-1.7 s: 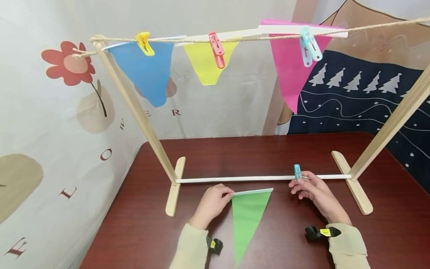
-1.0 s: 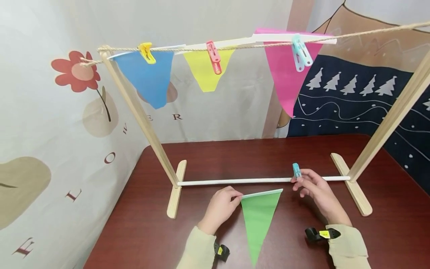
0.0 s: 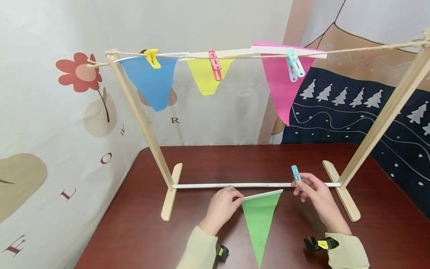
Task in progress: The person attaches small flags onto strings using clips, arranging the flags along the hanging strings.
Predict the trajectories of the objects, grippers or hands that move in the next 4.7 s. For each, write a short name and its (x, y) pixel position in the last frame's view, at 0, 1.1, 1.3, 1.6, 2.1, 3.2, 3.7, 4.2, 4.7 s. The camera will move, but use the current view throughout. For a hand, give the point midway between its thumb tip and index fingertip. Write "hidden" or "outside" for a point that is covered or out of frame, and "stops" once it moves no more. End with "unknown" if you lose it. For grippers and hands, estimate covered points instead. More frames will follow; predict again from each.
green triangular flag: (261, 218) (267, 217) (266, 215) (268, 214) (271, 206) (279, 197) (280, 187) (293, 178) (298, 166)
turquoise clothespin: (296, 173) (289, 180) (288, 180) (288, 179) (294, 172) (292, 181) (303, 180) (316, 168) (322, 160)
left hand: (239, 200) (244, 201) (243, 200) (245, 197) (249, 190) (262, 181) (269, 171) (275, 162) (285, 146)
right hand: (290, 180) (286, 183) (284, 183) (286, 181) (292, 176) (291, 182) (301, 180) (314, 168) (323, 161)

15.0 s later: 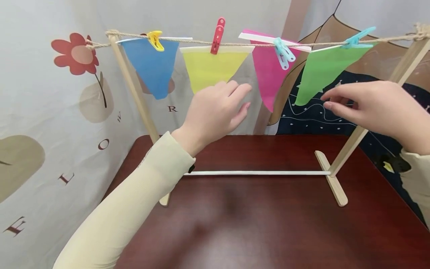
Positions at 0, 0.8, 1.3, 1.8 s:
left hand: (242, 96) (212, 114) (199, 139) (197, 157)
right hand: (322, 105) (309, 132) (301, 151) (308, 160)

